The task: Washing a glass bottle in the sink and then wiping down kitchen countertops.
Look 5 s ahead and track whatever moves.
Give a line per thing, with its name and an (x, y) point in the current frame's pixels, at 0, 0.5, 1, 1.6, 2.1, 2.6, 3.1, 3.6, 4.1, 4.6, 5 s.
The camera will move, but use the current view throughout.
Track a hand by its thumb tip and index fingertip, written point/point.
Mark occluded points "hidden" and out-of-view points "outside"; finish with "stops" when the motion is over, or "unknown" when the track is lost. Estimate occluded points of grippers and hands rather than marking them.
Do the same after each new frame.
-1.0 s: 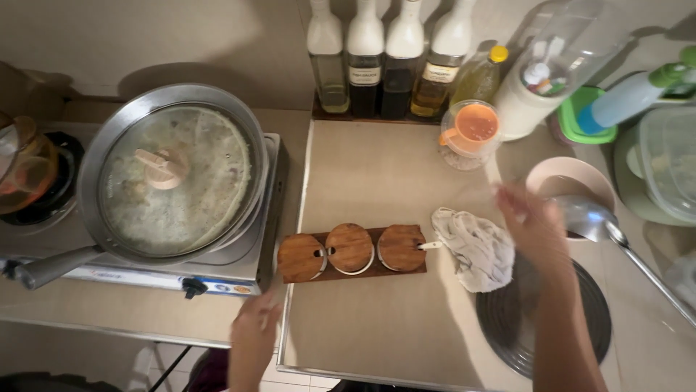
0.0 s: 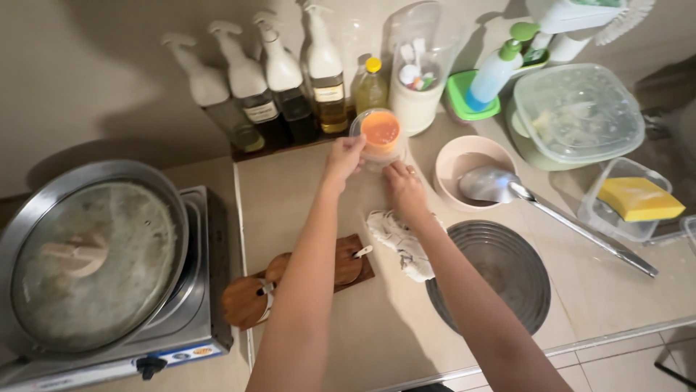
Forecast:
clear plastic container with orange cup: (378, 137) (404, 146) (418, 151) (407, 144) stops
clear glass bottle with white spout top: (221, 107) (221, 107) (221, 107) (221, 107) (221, 107) (192, 109) (278, 101) (550, 193) (691, 246) outside outside
left hand: (362, 136)/(357, 143) (389, 144)/(386, 156) (403, 151)/(399, 163) (375, 156)/(365, 155) (206, 210)/(208, 202) (164, 247)/(170, 240) (257, 166)/(173, 118) (602, 280)/(562, 209) outside outside outside
right hand: (386, 180)/(384, 174) (404, 181)/(405, 168) (411, 189)/(414, 182) (406, 214)/(406, 207) (181, 103)/(190, 83) (135, 80)/(158, 78) (233, 63)/(255, 75) (610, 232)/(610, 187) outside outside outside

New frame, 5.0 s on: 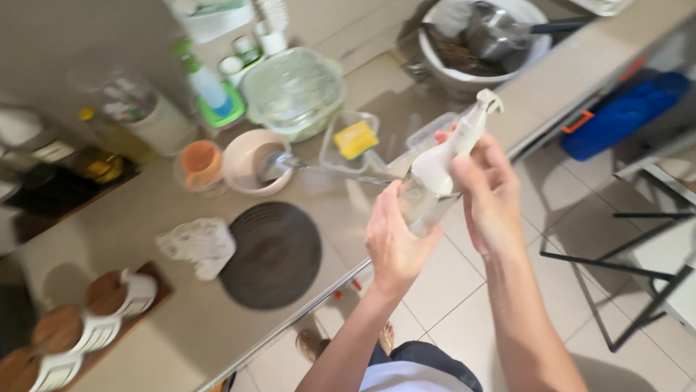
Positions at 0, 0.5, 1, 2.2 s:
clear glass bottle with white spout top: (435, 177) (425, 189) (282, 243) (355, 161)
left hand: (441, 229)/(403, 183) (423, 237)/(386, 193) (280, 301)/(239, 266) (373, 173)/(333, 153)
right hand: (447, 166)/(450, 129) (476, 119)/(443, 133) (232, 188)/(218, 203) (365, 161)/(335, 123)

